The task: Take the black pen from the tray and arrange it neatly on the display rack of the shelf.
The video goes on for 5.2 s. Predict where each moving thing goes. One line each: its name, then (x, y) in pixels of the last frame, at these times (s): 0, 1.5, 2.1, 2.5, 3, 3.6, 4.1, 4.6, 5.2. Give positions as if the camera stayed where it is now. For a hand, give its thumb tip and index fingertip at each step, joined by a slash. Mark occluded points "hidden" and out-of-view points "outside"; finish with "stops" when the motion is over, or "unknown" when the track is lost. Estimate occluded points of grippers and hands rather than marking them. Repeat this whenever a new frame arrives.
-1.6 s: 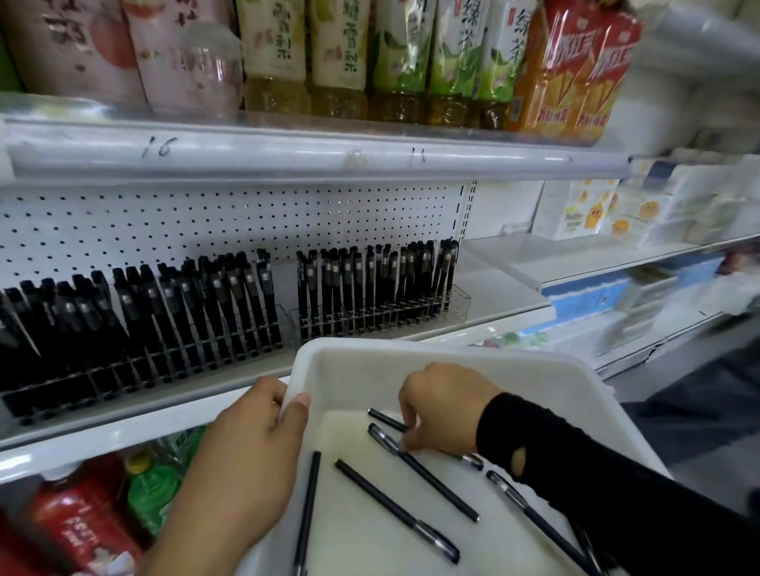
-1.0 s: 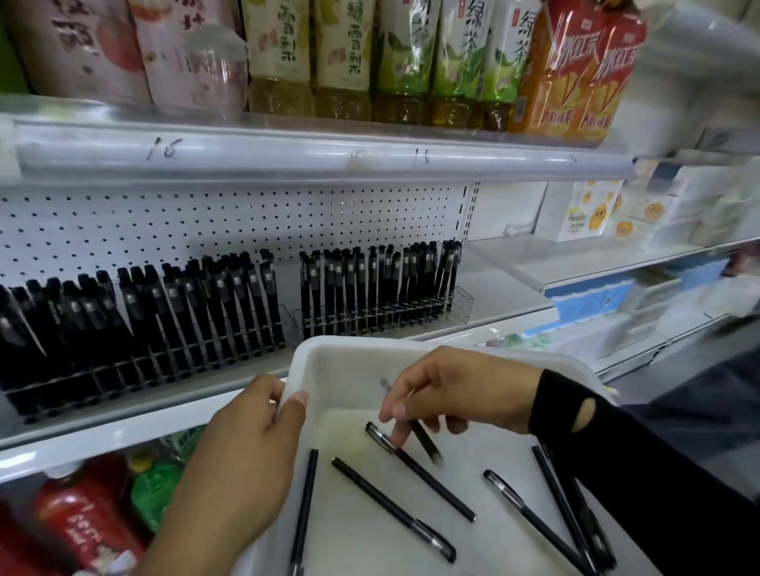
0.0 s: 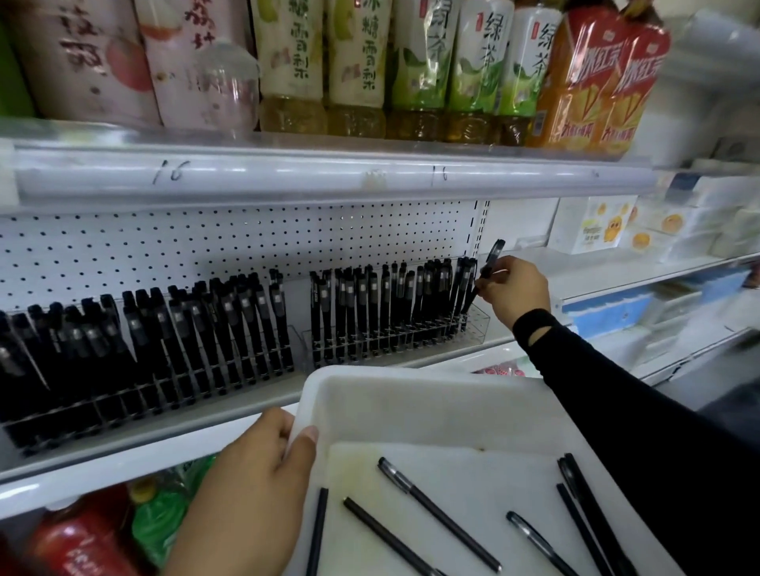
white plastic tray: (473, 511) (502, 547) (500, 541) (487, 524) (491, 525) (503, 544) outside outside outside
black pen: (439, 514) (446, 488) (506, 274) (487, 272) (477, 297) hidden hidden hidden hidden
black pen: (398, 544) (398, 544) (398, 544) (398, 544) (398, 544) (398, 544) outside (366, 514) (387, 379)
left hand: (306, 410)/(309, 441) (313, 421)/(318, 454) (317, 414)/(322, 450) (318, 404)/(320, 440) (320, 404)/(322, 436) (320, 414)/(319, 426) (282, 448)/(280, 459) (256, 468)/(260, 471) (261, 467)/(265, 486)
right hand: (479, 283)/(484, 275) (428, 467)/(446, 466) (509, 268)/(506, 278) (494, 269)/(494, 273) (480, 299)/(482, 303) (428, 338)/(443, 354) outside/(389, 549) (384, 497)/(357, 531) (378, 366)/(386, 386)

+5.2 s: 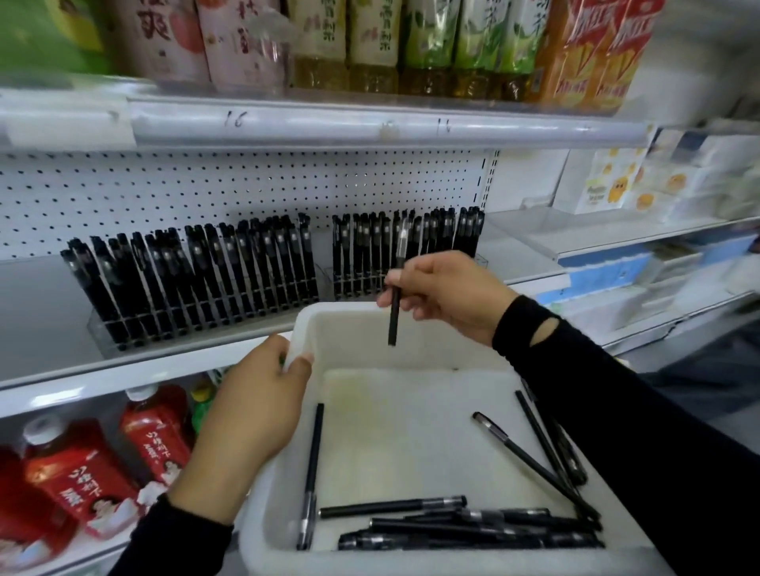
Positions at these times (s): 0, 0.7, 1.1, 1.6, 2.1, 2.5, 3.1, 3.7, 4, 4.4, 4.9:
white plastic tray: (461, 435) (449, 428) (456, 429) (459, 425) (455, 424) (456, 424) (451, 421) (451, 421) (462, 426) (439, 417) (433, 415)
black pen: (398, 283) (349, 243) (357, 258) hidden hidden hidden hidden hidden hidden hidden hidden
black pen: (312, 475) (312, 475) (312, 475) (324, 478) (370, 369) (383, 219) (358, 258) hidden hidden hidden hidden
black pen: (534, 464) (534, 464) (534, 464) (534, 464) (534, 464) (534, 464) (534, 464) (534, 464) (534, 464) (534, 464) (492, 440)
left hand: (306, 342)/(309, 358) (310, 342)/(308, 361) (314, 343)/(314, 366) (318, 342)/(316, 366) (313, 341)/(313, 367) (316, 343)/(317, 368) (318, 344)/(319, 365) (316, 343)/(317, 363) (331, 345)/(331, 367) (299, 335)/(303, 358) (290, 336)/(297, 359)
right hand: (391, 278)/(397, 293) (347, 249)/(347, 249) (335, 262)/(354, 268) (351, 446)/(323, 454) (379, 381)/(384, 376) (369, 228)/(371, 231) (346, 268)/(360, 268) (354, 279)/(370, 283) (378, 293)/(399, 299) (397, 425)/(399, 401) (456, 419)/(466, 416)

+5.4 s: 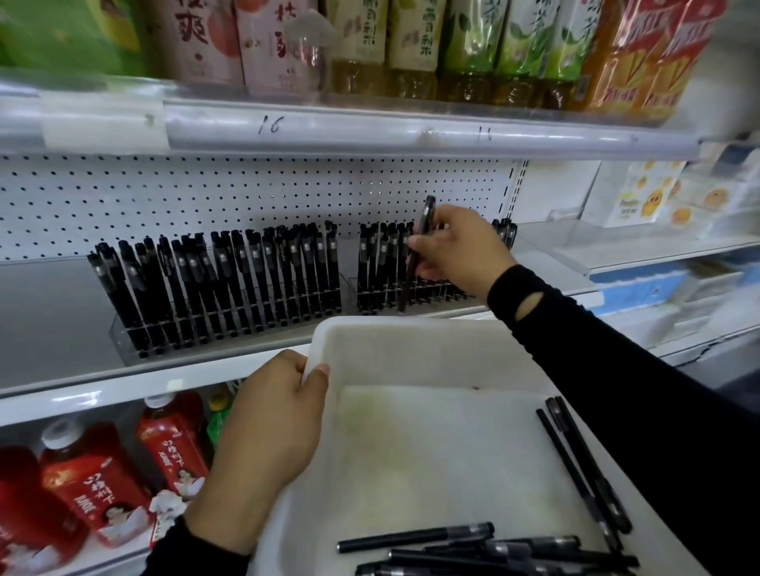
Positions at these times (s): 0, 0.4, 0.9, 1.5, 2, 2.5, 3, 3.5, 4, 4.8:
white plastic tray: (475, 454) (475, 452) (475, 452) (470, 451) (479, 457) (483, 457) (479, 456) (479, 454) (480, 459) (493, 463)
black pen: (416, 537) (416, 537) (416, 537) (416, 537) (420, 553) (425, 531) (413, 446) (434, 439) stops
black pen: hidden hidden hidden hidden (467, 568) (472, 527) (453, 447) (411, 388) (416, 405) (452, 239)
black pen: hidden hidden hidden hidden (509, 553) (484, 534) (500, 528) stops
left hand: (322, 354)/(328, 378) (323, 356)/(325, 382) (326, 356)/(329, 382) (321, 356)/(324, 381) (325, 355)/(328, 382) (328, 356)/(333, 378) (328, 355)/(332, 380) (327, 356)/(333, 378) (327, 355)/(330, 380) (337, 359)/(337, 382)
right hand: (414, 239)/(418, 234) (410, 235)/(413, 225) (396, 249)/(402, 242) (395, 287)/(409, 294) (419, 531)/(423, 511) (419, 535)/(422, 507) (401, 448)/(412, 434) (410, 345)/(399, 367) (408, 392)/(398, 408) (434, 254)/(428, 261)

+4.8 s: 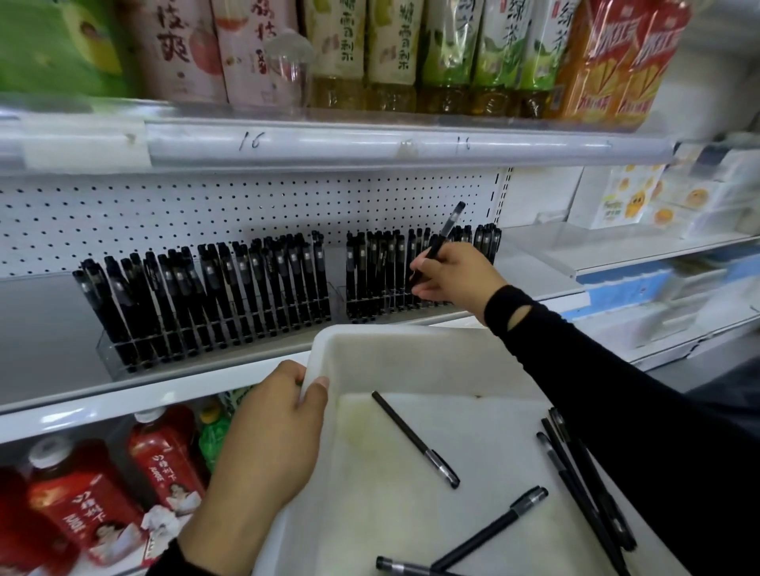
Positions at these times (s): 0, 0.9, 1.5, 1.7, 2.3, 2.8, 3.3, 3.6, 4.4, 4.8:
white plastic tray: (477, 466) (476, 465) (476, 470) (479, 470) (485, 477) (490, 478) (489, 478) (488, 476) (485, 476) (481, 473)
black pen: (416, 439) (416, 439) (416, 439) (416, 439) (426, 474) (437, 339) (424, 250) (410, 251) (414, 271) hidden
black pen: (436, 246) (394, 270) (404, 268) hidden hidden hidden hidden hidden hidden hidden
right hand: (419, 261)/(413, 267) (384, 277)/(390, 272) (387, 281)/(402, 285) (403, 280)/(412, 291) (405, 458)/(400, 431) (407, 325)/(400, 339) (413, 251)/(417, 250) (404, 256)/(409, 247) (394, 279)/(409, 282) (407, 282)/(418, 283)

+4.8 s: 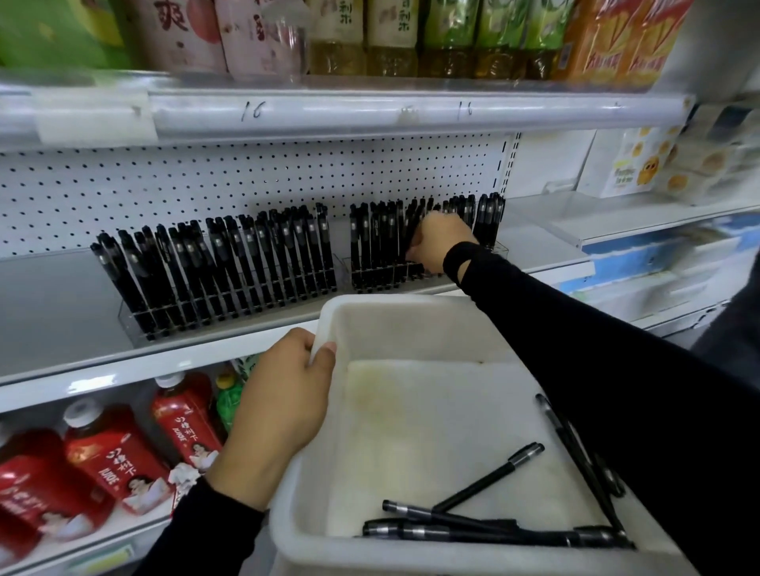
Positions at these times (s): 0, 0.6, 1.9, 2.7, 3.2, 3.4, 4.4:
black pen: (487, 479) (485, 482) (423, 212) hidden hidden hidden hidden
black pen: (578, 461) (578, 461) (578, 461) (578, 461) (578, 461) (580, 464) (470, 372)
black pen: hidden hidden hidden hidden hidden (585, 454) (457, 411)
right hand: (410, 252)/(421, 253) (499, 478)/(488, 453) (422, 213)/(425, 202) (412, 246)/(417, 248) (475, 404)/(480, 396) (537, 389)/(536, 372) (464, 343)/(466, 316)

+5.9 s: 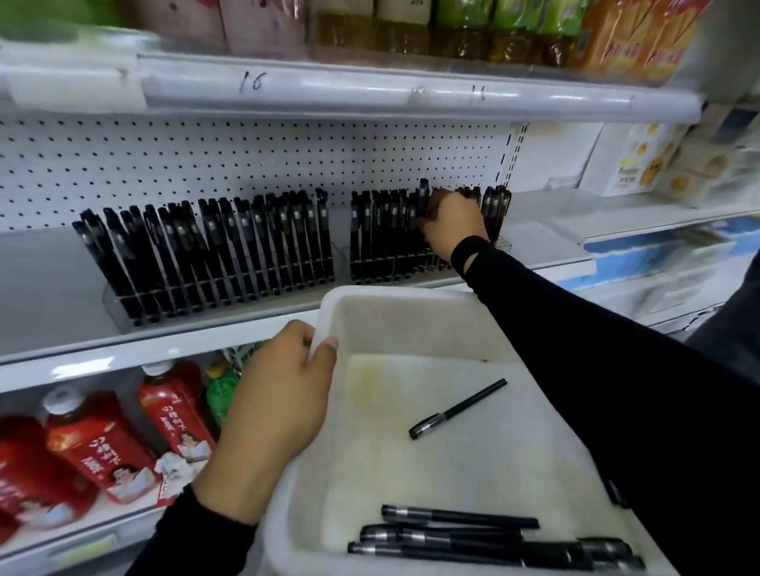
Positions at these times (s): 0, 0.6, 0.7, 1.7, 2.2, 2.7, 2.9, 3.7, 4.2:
black pen: (423, 219) (433, 233) hidden hidden hidden hidden hidden hidden hidden
black pen: (458, 409) (458, 409) (458, 409) (461, 348) (459, 211) (440, 212) (439, 229) hidden hidden
right hand: (423, 222)/(430, 220) (418, 242)/(432, 239) (422, 238)/(433, 236) (462, 361)/(459, 351) (454, 211)/(454, 209) (442, 214)/(441, 214) (432, 233)/(444, 240) (476, 307)/(498, 321) (557, 383)/(557, 372)

